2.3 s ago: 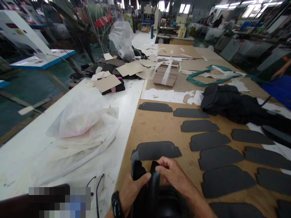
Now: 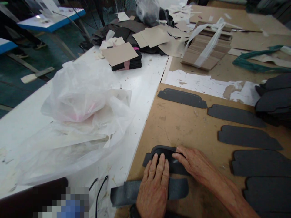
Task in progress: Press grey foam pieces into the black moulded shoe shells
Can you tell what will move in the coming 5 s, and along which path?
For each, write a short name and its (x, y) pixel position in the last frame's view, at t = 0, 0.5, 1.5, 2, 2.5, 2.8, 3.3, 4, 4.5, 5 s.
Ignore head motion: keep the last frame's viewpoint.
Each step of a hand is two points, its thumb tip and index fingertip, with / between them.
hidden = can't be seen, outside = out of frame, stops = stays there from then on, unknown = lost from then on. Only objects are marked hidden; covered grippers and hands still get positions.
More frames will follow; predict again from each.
bunch of black strips: (148, 191) (144, 189) (146, 189) (145, 188) (145, 189) (145, 190) (147, 186) (144, 184) (141, 187) (136, 183)
glossy black strip: (171, 160) (189, 159) (192, 156) (194, 156) (192, 156) (191, 156) (195, 157) (202, 168) (198, 175) (194, 175)
left hand: (156, 184)/(169, 160) (153, 179)/(168, 161) (154, 182)/(173, 164) (154, 181)/(173, 164) (152, 181)/(173, 164) (152, 182)/(173, 164) (154, 179)/(174, 162) (155, 175)/(170, 158) (153, 174)/(169, 158) (147, 176)/(163, 157)
right hand: (174, 155)/(176, 158) (199, 159)/(199, 157) (203, 156)/(201, 150) (203, 156)/(201, 150) (202, 156)/(200, 150) (202, 156)/(200, 150) (202, 155)/(208, 156) (208, 156)/(211, 150) (192, 180)/(199, 157) (196, 178)/(198, 157)

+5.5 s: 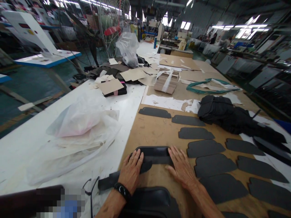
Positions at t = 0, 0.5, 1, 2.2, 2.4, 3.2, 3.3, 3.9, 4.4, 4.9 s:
bunch of black strips: (124, 176) (122, 175) (124, 175) (128, 163) (130, 158) (135, 169) (136, 174) (117, 162) (127, 179) (129, 178)
glossy black strip: (154, 152) (153, 151) (155, 153) (150, 188) (152, 185) stops
grey foam piece: (154, 157) (154, 157) (155, 158) (151, 193) (153, 188) stops
grey foam piece: (155, 113) (155, 113) (155, 113) (155, 113) (155, 113) (154, 147) (152, 150) (148, 152) stops
glossy black strip: hidden hidden hidden hidden hidden hidden hidden (157, 152) (147, 152) (146, 151)
left hand: (131, 170)/(142, 154) (133, 168)/(143, 154) (134, 169)/(143, 154) (134, 159)/(141, 149) (134, 153)/(138, 144) (141, 150)/(140, 148) (143, 153)/(142, 152) (132, 159)/(133, 158) (131, 174)/(142, 157) (137, 170)/(144, 157)
right hand: (165, 166)/(166, 150) (167, 170)/(170, 150) (169, 155)/(169, 148) (169, 181)/(165, 177) (166, 145)/(163, 141) (155, 159)/(153, 156) (155, 153)/(153, 156) (161, 150)/(160, 152) (145, 148)/(145, 149) (144, 145)/(146, 149)

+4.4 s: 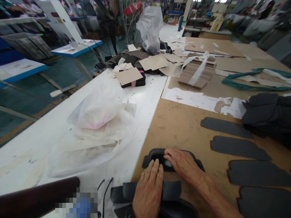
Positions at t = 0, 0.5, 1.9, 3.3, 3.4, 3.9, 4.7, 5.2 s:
bunch of black strips: (145, 192) (146, 190) (144, 184) (141, 177) stops
glossy black strip: (169, 161) (168, 159) (167, 159) (169, 154) stops
left hand: (149, 186)/(163, 167) (156, 181)/(165, 167) (152, 176)/(160, 160) (145, 177)/(163, 157) (144, 177)/(163, 157) (145, 173)/(163, 158) (146, 174)/(165, 158) (145, 174)/(165, 158)
right hand: (166, 156)/(165, 156) (166, 152)/(167, 155) (163, 151)/(165, 153) (191, 154)/(190, 152) (193, 155)/(190, 152) (193, 156)/(193, 152) (194, 157)/(194, 152) (207, 153)/(205, 152)

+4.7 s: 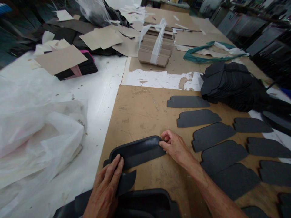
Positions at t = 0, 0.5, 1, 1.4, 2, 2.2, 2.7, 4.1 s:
bunch of black strips: (95, 197) (95, 199) (101, 198) (97, 189) (98, 189) (101, 190) (100, 189) (87, 195)
glossy black strip: (136, 150) (136, 149) (137, 151) (137, 150) (135, 153) (134, 152) (136, 151) (139, 161)
left hand: (107, 188)/(126, 161) (106, 188)/(126, 161) (108, 190)/(124, 162) (108, 179)/(123, 152) (113, 172)/(123, 152) (114, 172)/(127, 151) (111, 175)/(127, 154) (106, 167)/(114, 155)
right hand: (162, 144)/(162, 138) (172, 137)/(171, 135) (159, 142)/(163, 144) (160, 141)/(162, 143) (155, 146)/(160, 140) (146, 159)/(140, 149) (145, 162)/(137, 152) unknown

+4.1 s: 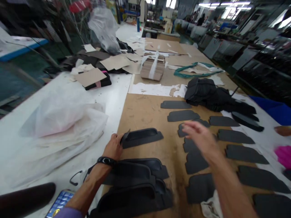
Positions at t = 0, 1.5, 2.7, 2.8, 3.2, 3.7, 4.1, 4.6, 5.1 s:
bunch of black strips: (109, 156) (104, 156) (112, 138) (111, 138) (119, 157) (119, 155) (118, 155) (117, 156) (102, 161)
left hand: (120, 141)/(124, 136) (119, 142)/(124, 138) (114, 137)/(115, 135) (113, 139)/(115, 134) (126, 152)/(136, 140) (128, 150)/(136, 139) (127, 149)/(137, 139) (125, 151)/(135, 138) (119, 149)/(129, 139)

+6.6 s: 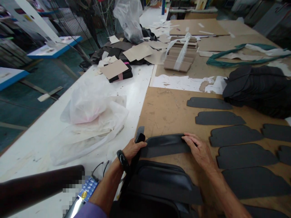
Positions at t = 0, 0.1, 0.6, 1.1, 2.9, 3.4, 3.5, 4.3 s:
bunch of black strips: (134, 154) (136, 155) (136, 154) (131, 171) hidden hidden hidden outside
grey foam piece: (165, 147) (164, 147) (168, 152) (170, 166) (163, 172) (163, 172) (163, 172) hidden
glossy black strip: (165, 140) (164, 141) (168, 146) (170, 155) (161, 166) (161, 166) (161, 166) hidden
white rag: hidden hidden hidden hidden outside outside outside (208, 157)
left hand: (149, 143)/(147, 144) (150, 142)/(148, 142) (152, 144)/(148, 144) (154, 153)/(153, 152) unknown
right hand: (185, 139)/(181, 138) (184, 140)/(180, 139) (187, 137)/(186, 134) (182, 157)/(180, 157) outside outside outside outside

